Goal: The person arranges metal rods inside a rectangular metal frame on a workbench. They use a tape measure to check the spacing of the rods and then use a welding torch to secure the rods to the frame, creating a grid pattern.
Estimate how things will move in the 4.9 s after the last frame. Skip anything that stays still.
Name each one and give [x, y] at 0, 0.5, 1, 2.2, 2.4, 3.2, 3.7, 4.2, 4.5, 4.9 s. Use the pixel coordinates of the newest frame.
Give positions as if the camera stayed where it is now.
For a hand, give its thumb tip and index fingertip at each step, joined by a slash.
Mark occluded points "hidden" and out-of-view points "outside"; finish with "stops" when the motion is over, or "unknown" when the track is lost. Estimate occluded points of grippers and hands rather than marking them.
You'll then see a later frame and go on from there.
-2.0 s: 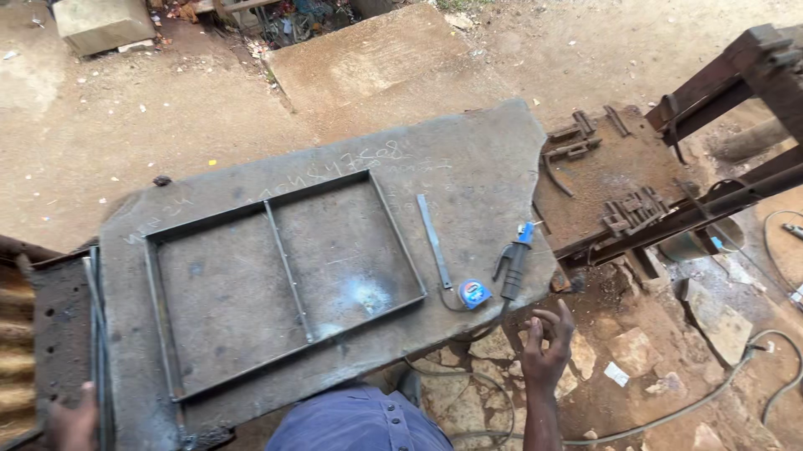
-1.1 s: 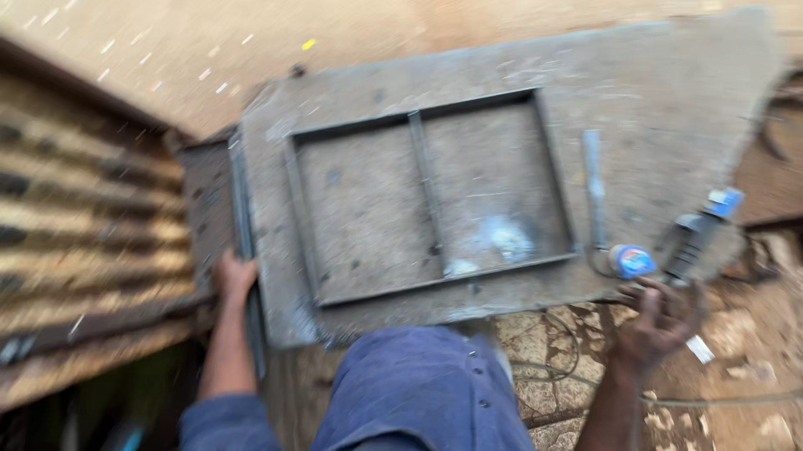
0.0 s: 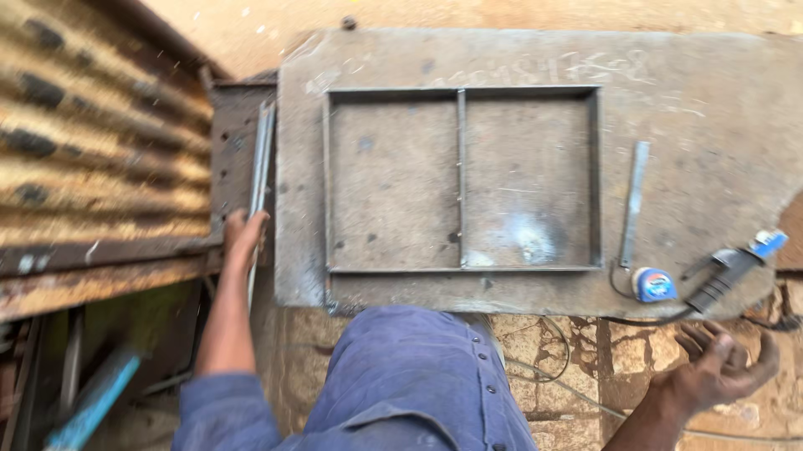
bundle of metal rods: [257, 207] [337, 178] [532, 224] hidden hidden hidden hidden hidden hidden hidden
round metal rod: hidden hidden hidden [735, 186] [619, 141] [603, 163] [601, 156] [647, 131] [754, 100] [774, 131]
left hand: [265, 210]/[261, 220] [345, 217]/[323, 218] [478, 233]/[477, 206] [470, 280]/[463, 225] [471, 275]/[459, 225] [467, 273]/[438, 222] [468, 275]/[440, 224] [467, 276]/[431, 215] [466, 273]/[431, 213] [464, 265]/[428, 207]
right hand: [721, 342]/[770, 340] [565, 252]/[575, 229] [533, 219]/[522, 216] outside/[773, 148] [597, 145]/[587, 132] [529, 165]/[523, 153] [532, 160]/[521, 149] [585, 112]/[577, 107] outside outside

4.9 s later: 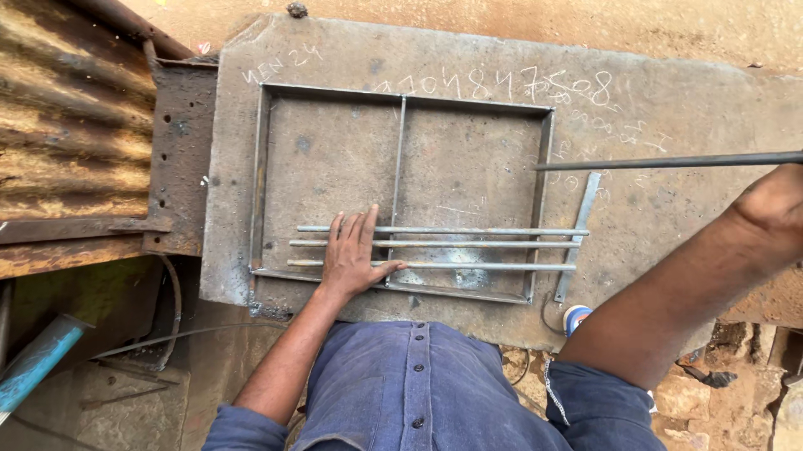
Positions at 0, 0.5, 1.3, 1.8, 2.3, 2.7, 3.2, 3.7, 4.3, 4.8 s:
round metal rod: [740, 159] [602, 149] [563, 156] [557, 161] [554, 158] [554, 155] [564, 154] [562, 160] stops
left hand: [405, 269]/[374, 207] [425, 235]/[395, 186] [425, 241]/[397, 189] [422, 231]/[389, 186] [415, 212]/[382, 180] [409, 208]/[386, 188] stops
right hand: outside [665, 153]/[659, 139] [619, 149]/[607, 149] [604, 155]/[594, 160] [567, 164]/[585, 150] [572, 164]/[583, 162] [568, 160]/[580, 154] [570, 162]/[580, 166] [569, 166]/[581, 158] [570, 164]/[581, 169]

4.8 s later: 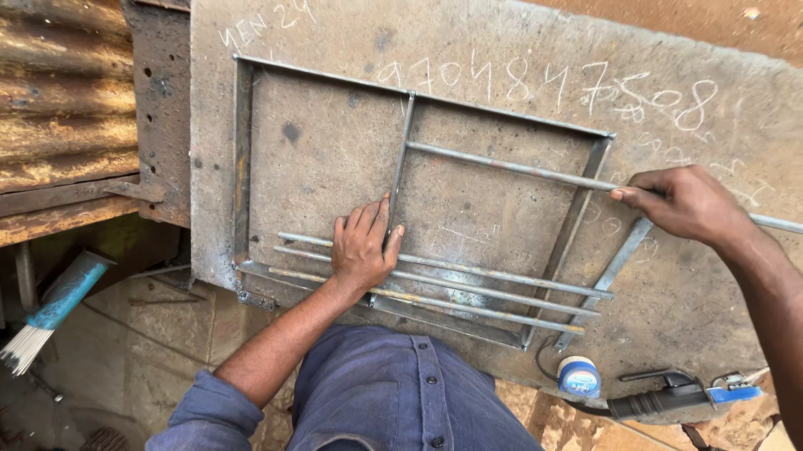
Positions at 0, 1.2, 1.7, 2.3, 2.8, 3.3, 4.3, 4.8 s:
round metal rod: [602, 187] [589, 189] [497, 184] [483, 173] [476, 180] [403, 174] [432, 169] [405, 161]
left hand: [399, 231]/[385, 200] [405, 238]/[399, 211] [399, 247]/[392, 218] [400, 236]/[394, 213] [395, 222]/[398, 206] [398, 234]/[395, 226] [397, 221]/[396, 222] [393, 224]/[386, 215]
right hand: [618, 201]/[631, 204] [645, 232]/[667, 206] [505, 192]/[507, 183] [482, 185]/[485, 171] [489, 201]/[499, 191] [437, 204]/[439, 173] [510, 208]/[507, 193] [485, 200]/[479, 180]

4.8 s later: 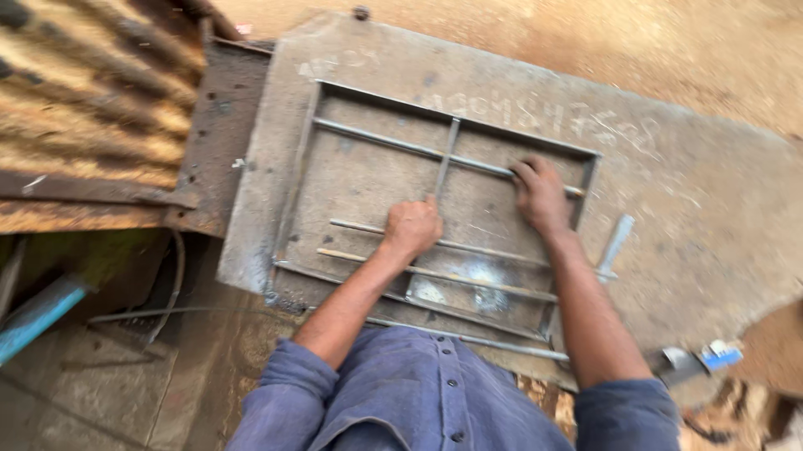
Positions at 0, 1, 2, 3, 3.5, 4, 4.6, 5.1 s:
round metal rod: [448, 158] [432, 110] stops
round metal rod: [469, 249] [604, 254] [500, 202] [497, 161] [523, 173] [515, 176] [461, 166] [461, 159]
flat metal strip: [607, 261] [607, 261] [607, 261] [607, 261] [607, 261] [607, 261] [607, 261] [603, 240]
left hand: [435, 213]/[427, 208] [420, 208]/[416, 191] [434, 209]/[425, 174] [458, 139]/[470, 119] unknown
right hand: [517, 180]/[513, 162] [593, 258]/[597, 250] [501, 209]/[503, 200] [540, 194]/[546, 176] [524, 178]/[530, 181] [534, 195]/[540, 175] [578, 241]/[587, 236] [602, 254]/[605, 254]

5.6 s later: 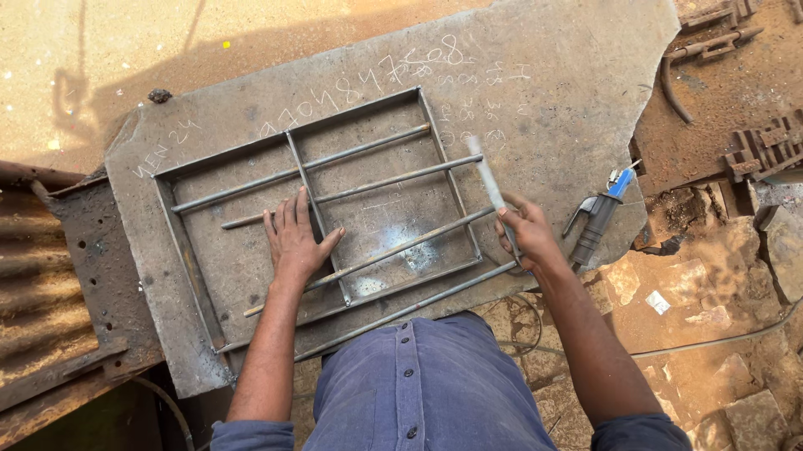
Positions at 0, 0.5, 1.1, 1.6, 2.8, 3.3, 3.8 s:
round metal rod: [353, 190] [351, 190] [346, 196] [344, 198] [331, 204] [326, 206] [324, 207]
flat metal strip: [494, 198] [533, 173] [483, 178] [501, 179] [502, 176] [489, 179] [469, 183]
right hand: [498, 210]/[498, 192] [529, 187]/[537, 172] [486, 197]/[489, 176] [501, 193]/[506, 182] [500, 190]/[493, 184] [488, 191]/[478, 188] [471, 197]/[460, 195]

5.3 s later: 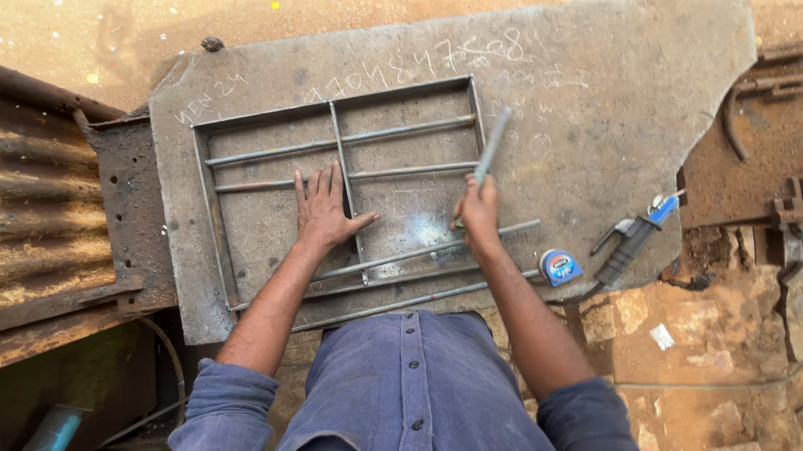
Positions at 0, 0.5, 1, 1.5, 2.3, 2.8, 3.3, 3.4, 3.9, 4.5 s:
round metal rod: [350, 177] [345, 171] [333, 172] [325, 175] stops
round metal rod: [408, 254] [408, 254] [408, 254] [474, 220] [499, 202] [491, 197] [405, 208] [399, 204] stops
flat metal strip: [483, 169] [562, 148] [523, 152] stops
left hand: [377, 220]/[335, 165] [268, 195]/[258, 175] [263, 200]/[258, 190] [240, 204]/[202, 186] [368, 242]/[342, 216] [361, 241]/[339, 213] [324, 231]/[322, 213] [311, 229]/[309, 213] [295, 223]/[297, 216] [303, 217]/[306, 212]
right hand: [473, 182]/[467, 178] [550, 167]/[550, 164] [457, 229]/[459, 199] [486, 229]/[484, 220] [514, 210]/[514, 200] [508, 202]/[507, 192] [418, 212]/[415, 204] [413, 210]/[409, 202] [421, 209]/[423, 199] [491, 212]/[504, 217]

